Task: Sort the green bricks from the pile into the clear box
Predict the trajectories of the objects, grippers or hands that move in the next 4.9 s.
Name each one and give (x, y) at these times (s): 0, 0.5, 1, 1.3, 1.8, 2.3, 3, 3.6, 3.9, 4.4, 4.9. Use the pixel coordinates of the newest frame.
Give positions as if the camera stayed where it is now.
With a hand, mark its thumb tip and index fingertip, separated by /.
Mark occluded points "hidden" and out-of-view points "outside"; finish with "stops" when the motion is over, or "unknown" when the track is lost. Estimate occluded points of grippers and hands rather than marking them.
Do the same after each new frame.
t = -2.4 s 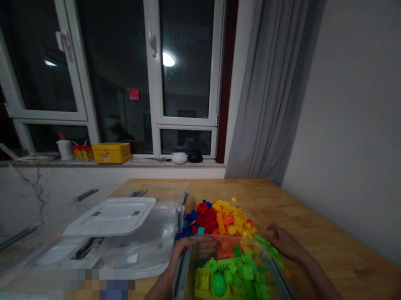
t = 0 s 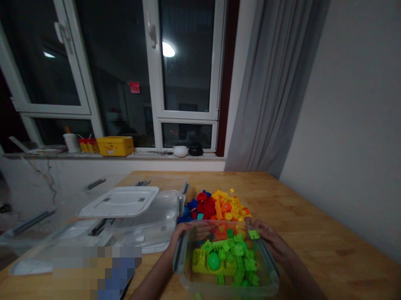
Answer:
small rounded green brick: hidden hidden hidden hidden (263, 221) (250, 233) hidden hidden hidden hidden hidden
small green brick: hidden hidden hidden hidden hidden hidden hidden (263, 225) (252, 213) (248, 231) hidden
right hand: (258, 229)/(257, 232) (257, 226)/(252, 225) (259, 231)/(258, 230) (258, 229)/(258, 230) (259, 222)/(259, 220) (252, 229)/(246, 227) (259, 225)/(258, 223) (257, 224)/(257, 227) (256, 216)/(254, 213) (252, 230)/(246, 225) (256, 218)/(253, 217)

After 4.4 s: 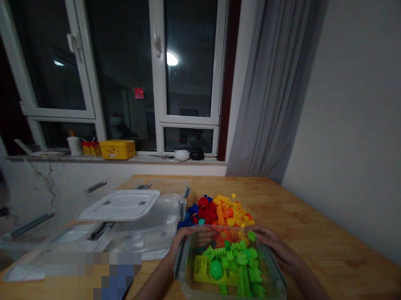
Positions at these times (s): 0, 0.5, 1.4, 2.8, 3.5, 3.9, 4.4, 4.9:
right hand: (256, 236)/(250, 231) (260, 224)/(257, 222) (261, 237)/(260, 241) (258, 229)/(255, 227) (258, 228)/(253, 225) (258, 231)/(256, 229) (260, 234)/(254, 234) (262, 243)/(256, 242)

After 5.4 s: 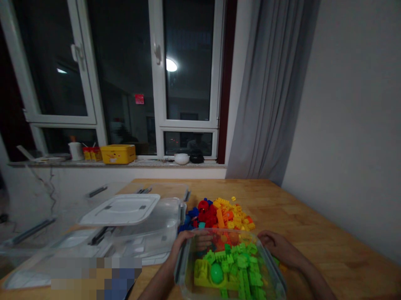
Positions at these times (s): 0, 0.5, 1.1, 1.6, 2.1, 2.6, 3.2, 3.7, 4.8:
small green brick: hidden hidden (264, 240) (263, 242) (263, 238) (258, 227) (257, 225) (255, 230) hidden
right hand: (262, 244)/(257, 242) (267, 240)/(259, 232) (267, 247)/(260, 240) (262, 246)/(260, 242) (266, 238)/(262, 233) (263, 228)/(260, 224) (258, 226)/(258, 224) stops

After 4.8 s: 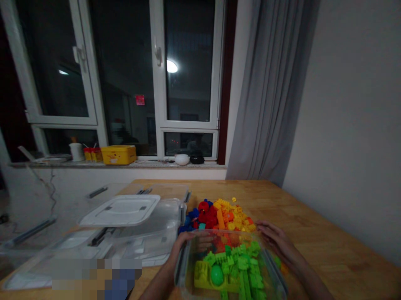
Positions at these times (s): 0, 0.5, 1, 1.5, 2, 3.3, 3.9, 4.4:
clear plastic box with grey latches: (229, 272) (228, 272) (228, 272) (223, 265) (226, 275) stops
left hand: (195, 236)/(209, 233) (195, 236)/(209, 231) (194, 237)/(209, 234) (186, 234)/(201, 225) (193, 236)/(208, 232) stops
right hand: (261, 228)/(257, 224) (258, 231)/(256, 229) (258, 245)/(253, 243) (259, 243)/(258, 245) (258, 231)/(258, 231) (259, 226)/(255, 227) (258, 246)/(253, 240) unknown

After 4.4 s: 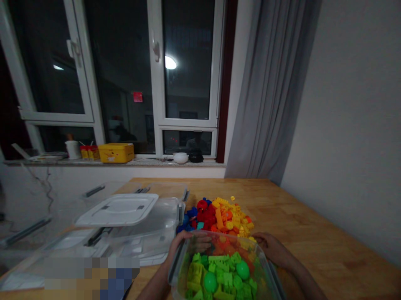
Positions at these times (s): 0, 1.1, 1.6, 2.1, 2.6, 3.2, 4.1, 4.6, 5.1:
small lime green brick: hidden hidden (254, 228) (253, 236) (251, 246) hidden hidden hidden hidden

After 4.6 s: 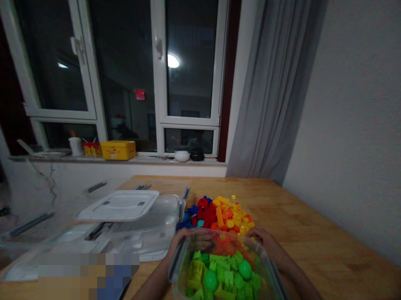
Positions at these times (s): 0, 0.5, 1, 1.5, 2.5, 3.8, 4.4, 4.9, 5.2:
right hand: (251, 244)/(248, 240) (251, 242)/(249, 242) (252, 227)/(253, 231) (262, 242)/(259, 245) (259, 246)/(256, 247) stops

